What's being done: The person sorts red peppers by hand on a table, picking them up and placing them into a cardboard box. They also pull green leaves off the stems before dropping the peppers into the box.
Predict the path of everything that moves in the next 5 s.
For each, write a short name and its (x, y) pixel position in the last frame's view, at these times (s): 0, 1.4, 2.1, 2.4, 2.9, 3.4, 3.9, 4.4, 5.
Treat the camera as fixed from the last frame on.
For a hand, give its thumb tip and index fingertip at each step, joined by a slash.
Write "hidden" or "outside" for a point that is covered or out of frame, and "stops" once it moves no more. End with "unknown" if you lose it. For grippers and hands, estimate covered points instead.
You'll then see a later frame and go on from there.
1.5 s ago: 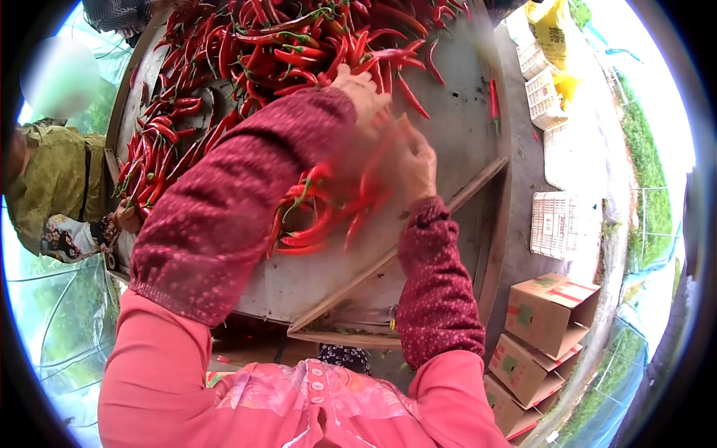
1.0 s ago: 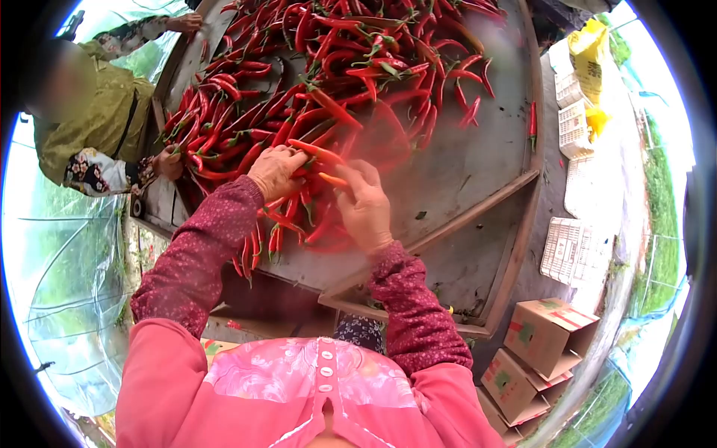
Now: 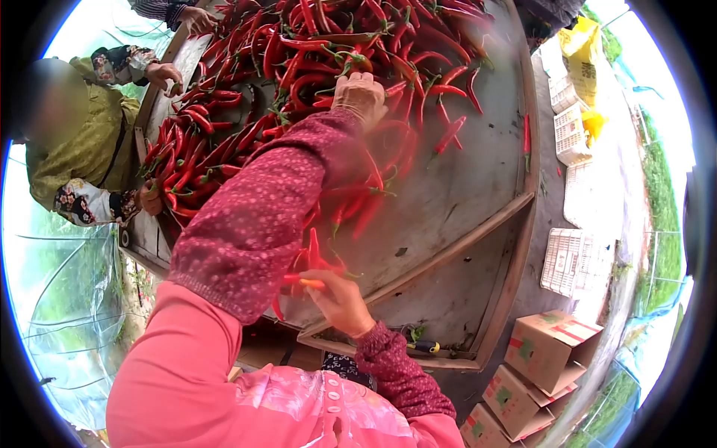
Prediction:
small orange-tipped pepper: (306, 282) hidden (406, 382) (401, 309) (391, 270) (364, 290) (392, 279) (517, 271) hidden
green leaf: hidden (376, 290) (395, 392) hidden hidden hidden hidden hidden hidden
bunch of green leaves: hidden hidden hidden hidden hidden hidden (307, 117) (383, 150) (388, 165)
left hand: (384, 104)/(373, 91) (369, 286)/(383, 271) (322, 144)/(318, 116) (287, 201)/(302, 180) (250, 253)/(265, 227) (286, 136)/(287, 134) (305, 103)/(307, 101) (382, 123)/(392, 122) (381, 176)/(390, 169)
right hand: (310, 291)/(305, 275) (381, 287)/(369, 283) (411, 395)/(410, 388) (385, 317)/(383, 306) (377, 275)/(377, 270) (351, 296)/(351, 292) (373, 286)/(369, 284) (514, 287)/(517, 269) (532, 257)/(534, 249)

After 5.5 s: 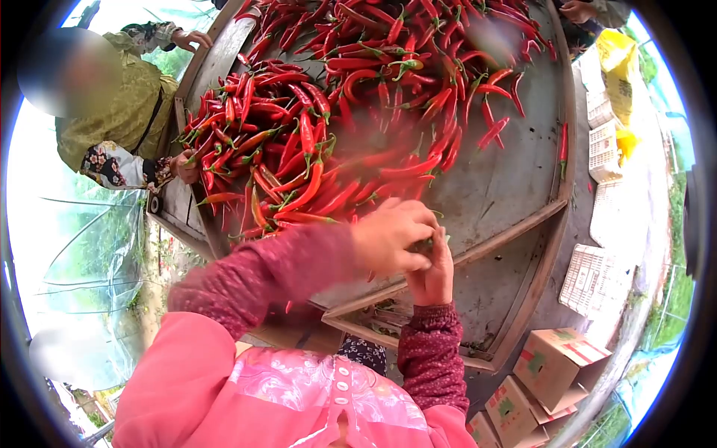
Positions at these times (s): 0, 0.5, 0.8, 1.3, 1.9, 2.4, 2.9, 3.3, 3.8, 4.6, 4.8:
bunch of green leaves: (427, 241) (419, 249) (407, 251) (412, 255) (421, 231) (411, 243) (439, 373) hidden hidden hidden hidden
left hand: (423, 250)/(435, 233) (355, 134)/(348, 136) (357, 173)/(359, 166) (400, 256)/(415, 241) (417, 103)/(428, 87) (345, 170)/(366, 164) (401, 98)/(402, 97) (460, 116)/(444, 104) (451, 178)/(444, 170) (359, 152)/(353, 140) (356, 148)/(348, 114)
right hand: (441, 229)/(427, 209) (428, 247)/(427, 237) (409, 247)/(408, 235) (414, 244)/(410, 238) (420, 229)/(418, 225) (407, 239)/(405, 233) (434, 384)/(431, 381) (425, 370)/(423, 359) (471, 190)/(462, 178) (435, 196)/(436, 185) (419, 196)/(420, 183)

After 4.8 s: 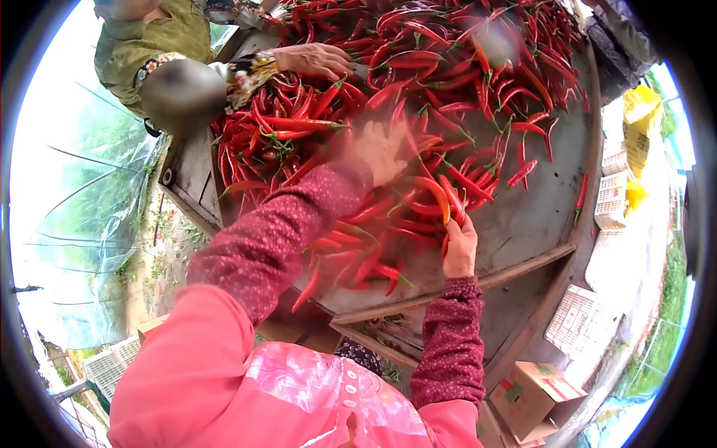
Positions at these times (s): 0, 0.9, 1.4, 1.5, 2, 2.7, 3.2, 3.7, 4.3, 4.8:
short red pepper: (448, 239) (433, 257) (434, 261) (435, 268) (424, 275) (427, 276) (455, 267) (390, 266) (406, 278) hidden
orange-red pepper: hidden (405, 224) (405, 224) (405, 224) (405, 224) (408, 203) (460, 268) (404, 263) (417, 259) (325, 278)
handful of red peppers: hidden hidden hidden hidden hidden hidden (366, 261) (341, 270) (338, 255) (307, 274)
left hand: (398, 161)/(397, 126) (315, 261)/(326, 259) (381, 191)/(394, 172) (398, 204)/(396, 176) (367, 210)/(375, 197) (395, 229)/(399, 224) (411, 214)/(417, 184) (341, 271)/(352, 261) (304, 203)/(287, 173) (291, 259)/(285, 231)
right hand: (449, 218)/(451, 206) (422, 255)/(425, 237) (423, 257)/(424, 242) (428, 259)/(426, 249) (422, 256)/(422, 248) (435, 256)/(434, 241) (464, 250)/(462, 238) (383, 264)/(389, 246) (401, 257)/(404, 249) (309, 290)/(307, 273)

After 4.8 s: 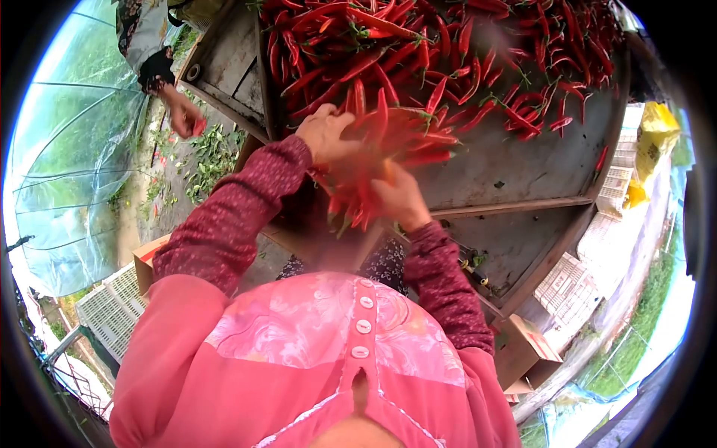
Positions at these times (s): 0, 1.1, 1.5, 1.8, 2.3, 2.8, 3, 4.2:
orange-red pepper: (388, 172) (442, 146) (373, 205) (403, 195) (442, 131) (433, 177) (468, 165) (380, 150)
handful of red peppers: (364, 168) (379, 165) (342, 207) hidden hidden hidden hidden hidden
handful of red peppers: hidden hidden hidden hidden (388, 126) (371, 150) (364, 149) (344, 152)
left hand: (355, 148)/(349, 120) (395, 141)/(383, 125) (323, 208)/(332, 185) (318, 101)/(319, 90) (396, 103)/(391, 78) (344, 168)/(364, 142) (301, 79)/(294, 72) (330, 155)/(333, 130)
right hand: (373, 182)/(369, 165) (425, 148)/(426, 132) (361, 216)/(359, 199) (387, 206)/(384, 189) (429, 133)/(433, 117) (420, 183)/(420, 156) (449, 168)/(452, 147) (365, 160)/(366, 141)

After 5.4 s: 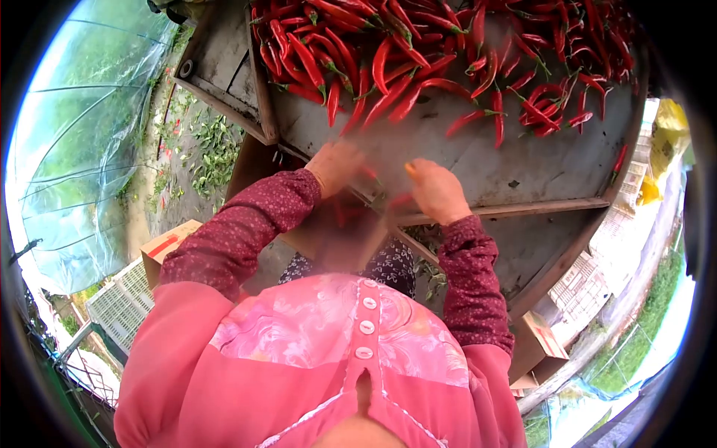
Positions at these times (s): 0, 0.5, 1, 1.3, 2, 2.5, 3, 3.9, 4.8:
orange-red pepper: (411, 170) (405, 184) (350, 249) (414, 235) (453, 215) (465, 232) (492, 255) (534, 251) hidden
red pepper with green stem: (365, 171) (301, 213) hidden hidden hidden hidden hidden hidden hidden
left hand: (345, 173)/(357, 161) (286, 219)/(290, 206) (361, 219)/(355, 205) (369, 208)/(370, 203) (429, 111)/(419, 94) (466, 163)/(462, 155) (513, 188)/(515, 185) (461, 261)/(469, 262) (465, 273)/(473, 274)
right hand: (419, 181)/(418, 171) (409, 192)/(406, 182) (358, 253)/(357, 250) (409, 239)/(409, 223) (442, 216)/(449, 203) (458, 232)/(467, 220) (483, 253)/(492, 242) (563, 238)/(560, 221) (573, 262)/(575, 262)

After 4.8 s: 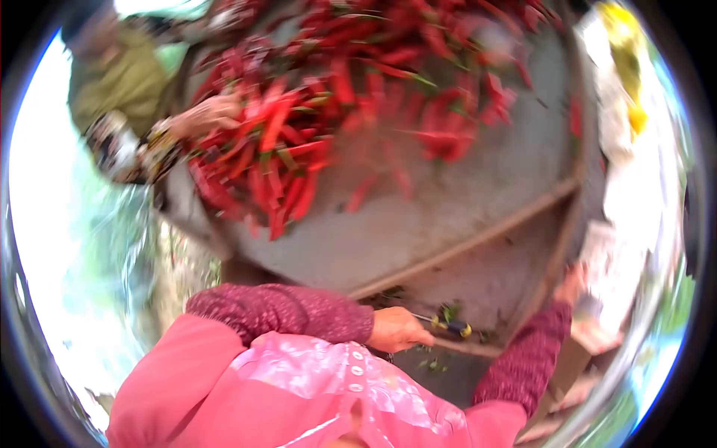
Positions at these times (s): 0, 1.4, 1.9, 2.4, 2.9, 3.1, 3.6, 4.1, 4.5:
large bunch of red peppers: (267, 157) (262, 160) (267, 173) (250, 172) (239, 234) (241, 272) (275, 293) stops
left hand: (413, 345)/(425, 343) (197, 142)/(203, 143) (213, 141)/(215, 136) (204, 179)/(212, 145) (216, 275)/(217, 232) (232, 309)/(228, 274) (272, 310)/(273, 299) (205, 250)/(197, 243) (232, 238)/(219, 221)
right hand: (577, 262)/(581, 259) (242, 132)/(275, 103) (238, 139)/(263, 115) (236, 157)/(248, 124) (233, 257)/(234, 202) (245, 295)/(240, 248) (283, 313)/(273, 293) (296, 231)/(302, 218) (291, 243)/(284, 216)

